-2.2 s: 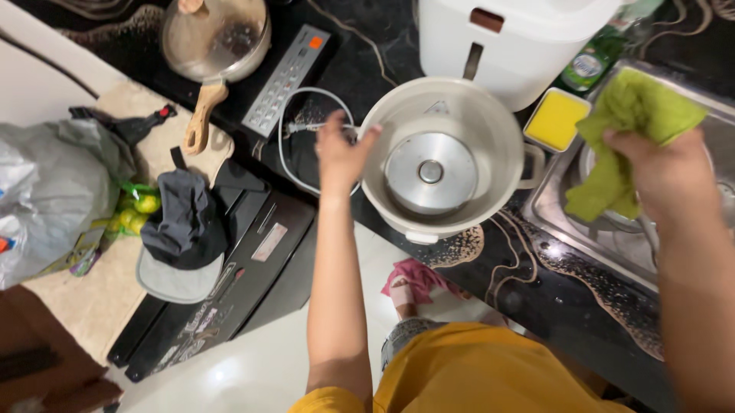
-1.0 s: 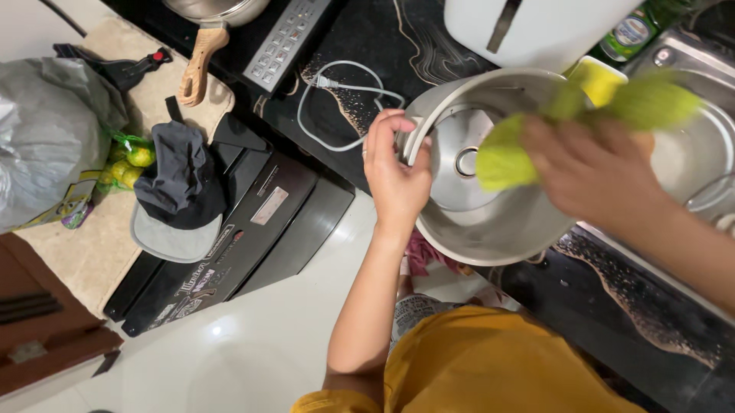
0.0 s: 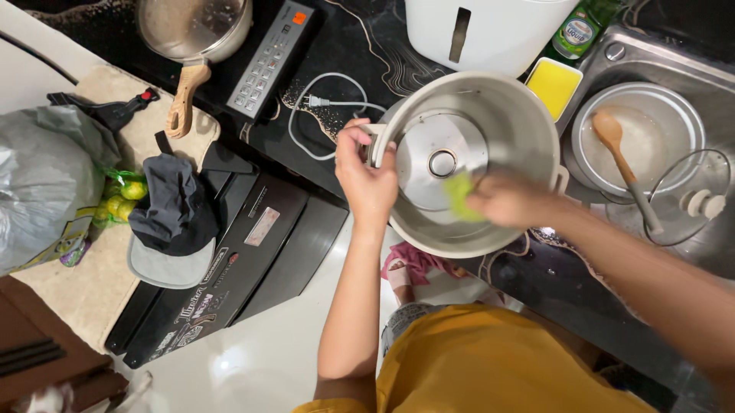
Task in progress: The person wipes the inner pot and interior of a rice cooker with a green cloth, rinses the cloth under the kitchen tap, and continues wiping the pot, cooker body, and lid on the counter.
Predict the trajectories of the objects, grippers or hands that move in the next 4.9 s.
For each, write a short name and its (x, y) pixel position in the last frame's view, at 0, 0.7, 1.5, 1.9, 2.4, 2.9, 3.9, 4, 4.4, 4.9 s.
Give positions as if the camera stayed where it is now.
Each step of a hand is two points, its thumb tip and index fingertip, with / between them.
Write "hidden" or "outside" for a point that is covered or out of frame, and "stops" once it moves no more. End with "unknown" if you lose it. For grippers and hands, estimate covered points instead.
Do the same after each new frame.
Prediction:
beige rice cooker body: (465, 165) (466, 174) (472, 176) (472, 173) (476, 180) (475, 176) (484, 183) (484, 182) (480, 175) (484, 182)
green cleaning cloth: (462, 195) (433, 206) (412, 186) (427, 211) (418, 201) (414, 170) (431, 159) (432, 160) (418, 185) (421, 204)
left hand: (388, 141)/(366, 139) (390, 150)/(365, 147) (390, 159)/(369, 159) (389, 157)/(365, 163) (397, 157)/(371, 161) (394, 157)/(368, 161) (408, 156)/(382, 157) (411, 155)/(385, 156) (401, 152)/(375, 154) (409, 151)/(381, 155)
right hand: (466, 202)/(480, 211) (424, 229)/(437, 227) (403, 163)/(397, 151) (437, 214)/(437, 213) (404, 154)/(399, 144) (436, 220)/(415, 203) (450, 157)/(441, 130) (449, 159)/(442, 134) (436, 216)/(417, 195) (417, 185)/(412, 163)

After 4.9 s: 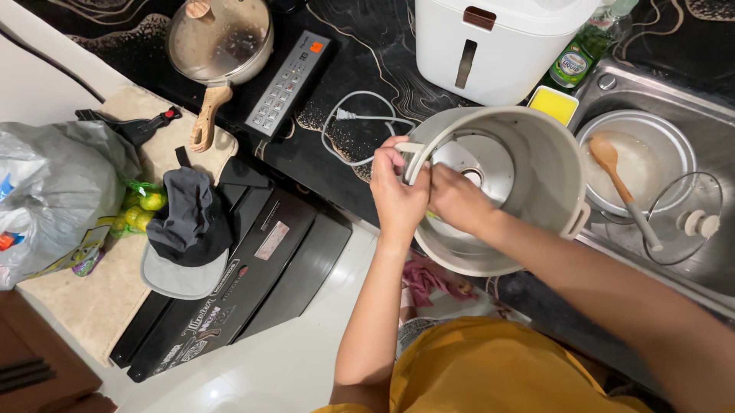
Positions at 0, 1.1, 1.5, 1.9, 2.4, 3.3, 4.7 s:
beige rice cooker body: (494, 189) (493, 187) (489, 184) (488, 184) (460, 168) (465, 171) (475, 169)
green cleaning cloth: (432, 213) (469, 141) (491, 183) (471, 219) (529, 170) (548, 142) (496, 140)
left hand: (424, 161)/(399, 164) (420, 163)/(395, 164) (415, 163)/(391, 166) (415, 162)/(389, 165) (389, 158)/(364, 159) (388, 167)/(366, 171) (401, 157)/(378, 158)
right hand: (428, 196)/(423, 175) (486, 158)/(490, 157) (485, 223)/(484, 224) (475, 218)/(470, 214) (575, 175)/(547, 158) (555, 158)/(560, 140) (509, 162)/(500, 153)

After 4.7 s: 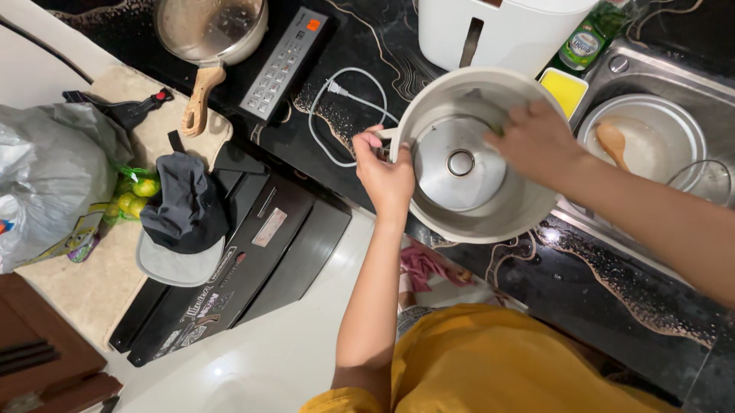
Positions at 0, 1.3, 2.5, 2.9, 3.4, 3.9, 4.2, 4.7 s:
beige rice cooker body: (479, 156) (500, 159) (433, 144) (450, 131) stops
green cleaning cloth: (501, 126) (517, 171) (718, 166) outside outside (717, 194) (733, 191) (707, 194)
left hand: (402, 144)/(378, 145) (427, 137)/(401, 136) (371, 130)/(341, 128) (487, 112)/(476, 91) outside outside outside (693, 167)/(684, 173)
right hand: (514, 148)/(505, 140) (532, 192)/(529, 190) outside outside outside outside outside outside

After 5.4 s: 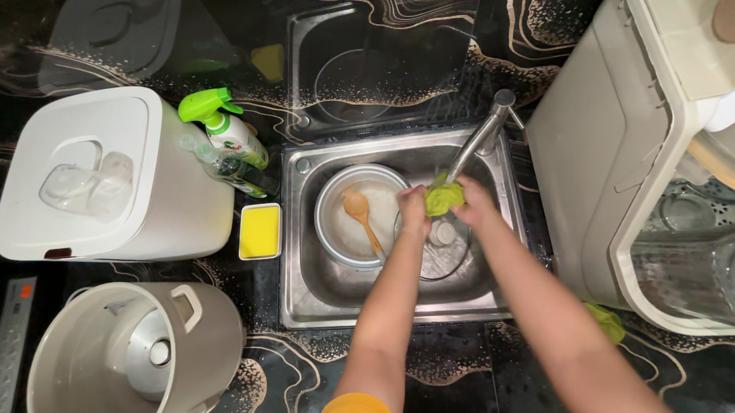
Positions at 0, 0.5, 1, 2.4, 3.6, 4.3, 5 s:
green cleaning cloth: (443, 198) (439, 200) (442, 203) hidden (373, 218) (415, 227) (341, 325)
metal tap lever: (516, 118) (516, 118) (486, 132) hidden hidden hidden hidden
left hand: (423, 188)/(423, 185) (434, 177)/(427, 178) (443, 170)/(439, 181) (404, 187)/(413, 216) (376, 222)/(360, 190) (395, 230)/(395, 218) (353, 309)/(361, 284)
right hand: (454, 171)/(446, 172) (464, 172)/(483, 150) (470, 139)/(473, 130) (396, 240)/(395, 235) (415, 238)/(424, 205) (423, 228)/(421, 221) (364, 289)/(336, 292)

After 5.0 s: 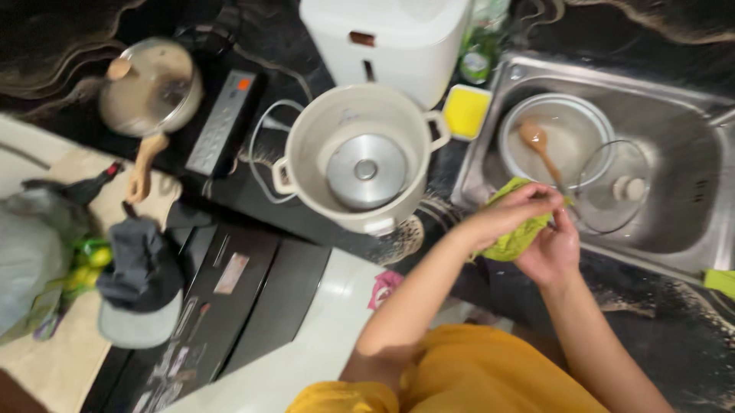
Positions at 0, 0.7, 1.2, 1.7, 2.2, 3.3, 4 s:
green cleaning cloth: (517, 224) (424, 210) (417, 154) (420, 170) (386, 209) (397, 211) (393, 214)
left hand: (558, 211)/(560, 197) (384, 211)/(386, 183) (380, 210)/(372, 169) (394, 228)/(374, 191) (363, 230)/(359, 208) (387, 222)/(378, 206) (382, 215)/(365, 206)
right hand: (557, 204)/(524, 194) (429, 208)/(427, 192) (412, 186)/(410, 163) (412, 189)/(409, 173) (425, 170)/(430, 144) (430, 175)/(429, 150) (421, 176)/(412, 151)

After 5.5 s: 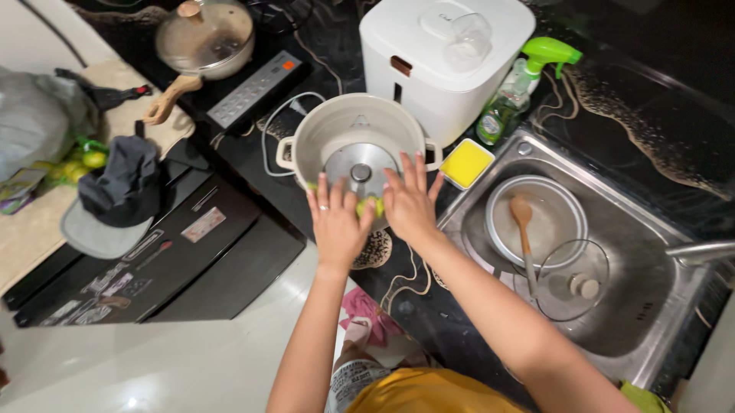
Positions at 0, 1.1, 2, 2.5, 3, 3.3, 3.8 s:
green cleaning cloth: (365, 206) (352, 202) (408, 202) (405, 201) (406, 201) (409, 193) (413, 195)
left hand: (364, 201)/(352, 193) (359, 239)/(354, 218) (381, 197)/(377, 197) stops
right hand: (387, 190)/(387, 172) (386, 190)/(387, 163) (410, 203)/(397, 194) (426, 194)/(409, 192) (424, 195)/(405, 184) (421, 198)/(410, 186) (436, 188)/(419, 185)

